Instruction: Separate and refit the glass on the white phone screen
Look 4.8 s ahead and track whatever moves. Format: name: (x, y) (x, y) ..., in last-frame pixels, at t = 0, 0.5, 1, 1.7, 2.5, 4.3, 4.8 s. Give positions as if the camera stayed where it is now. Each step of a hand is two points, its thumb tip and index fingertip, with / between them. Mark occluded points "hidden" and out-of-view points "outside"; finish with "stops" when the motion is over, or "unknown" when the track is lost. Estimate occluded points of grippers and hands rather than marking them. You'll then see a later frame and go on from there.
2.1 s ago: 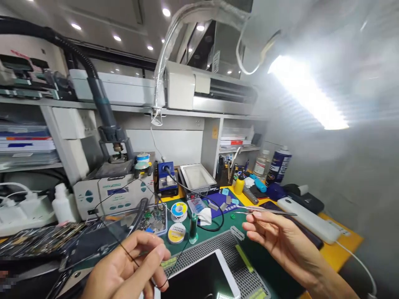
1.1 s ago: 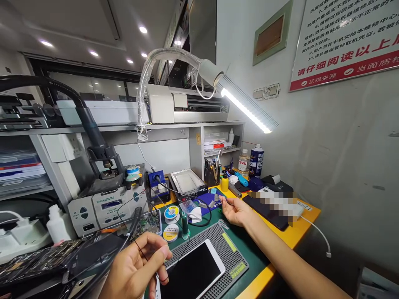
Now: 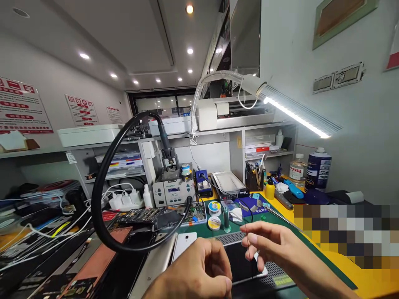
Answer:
thin black wire: (212, 233) (211, 250) (209, 269) (237, 290) (237, 295) hidden hidden
white phone with black screen: (240, 261) (233, 264) (231, 264) (233, 266) (233, 266) hidden hidden
black UV flashlight: hidden hidden hidden hidden hidden (67, 206) (85, 232)
left hand: (229, 292)/(229, 280) (219, 267)/(218, 251) outside/(208, 245) (214, 295)/(210, 252) (216, 298)/(212, 252) (66, 199)/(59, 197) unknown
right hand: (246, 234)/(238, 231) (260, 255)/(261, 263) (259, 255)/(258, 259) (261, 252)/(274, 266) (263, 252)/(271, 265) unknown

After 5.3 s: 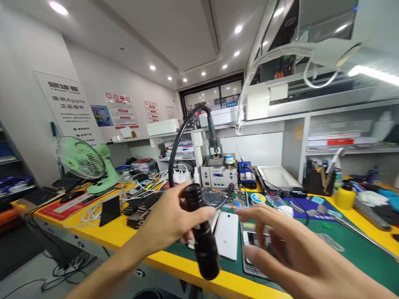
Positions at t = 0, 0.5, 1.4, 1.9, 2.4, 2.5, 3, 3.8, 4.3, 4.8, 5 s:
thin black wire: hidden hidden (269, 274) (269, 274) (269, 274) (269, 274) (267, 263) stops
black UV flashlight: (202, 233) (280, 229) (298, 175) (309, 189) (312, 193) (311, 193) (311, 194) (309, 198) (305, 200) (289, 200) (288, 199)
left hand: (211, 207)/(199, 203) (308, 194)/(279, 194) (261, 281)/(256, 251) (254, 284)/(242, 232) (257, 272)/(249, 230) (256, 275)/(249, 230) (251, 263)/(252, 229) (253, 232)/(241, 222) (251, 233)/(245, 231) stops

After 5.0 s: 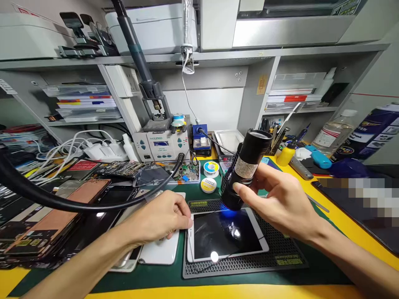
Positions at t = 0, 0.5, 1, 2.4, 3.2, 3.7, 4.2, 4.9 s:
black UV flashlight: (246, 169) (243, 169) (241, 170) (239, 173) (241, 170) (241, 171) (241, 171) (212, 194)
left hand: (193, 224)/(188, 223) (194, 225)/(188, 224) (195, 226)/(191, 231) (191, 227)/(189, 231) (194, 228)/(190, 230) (195, 227)/(191, 229) (193, 228)/(191, 228) (187, 230)/(189, 228)
right hand: (237, 186)/(238, 184) (236, 184)/(237, 181) (234, 185)/(236, 184) (232, 187)/(235, 187) (233, 185)/(234, 182) (233, 185)/(233, 182) (232, 186)/(234, 183) (205, 219)/(204, 218)

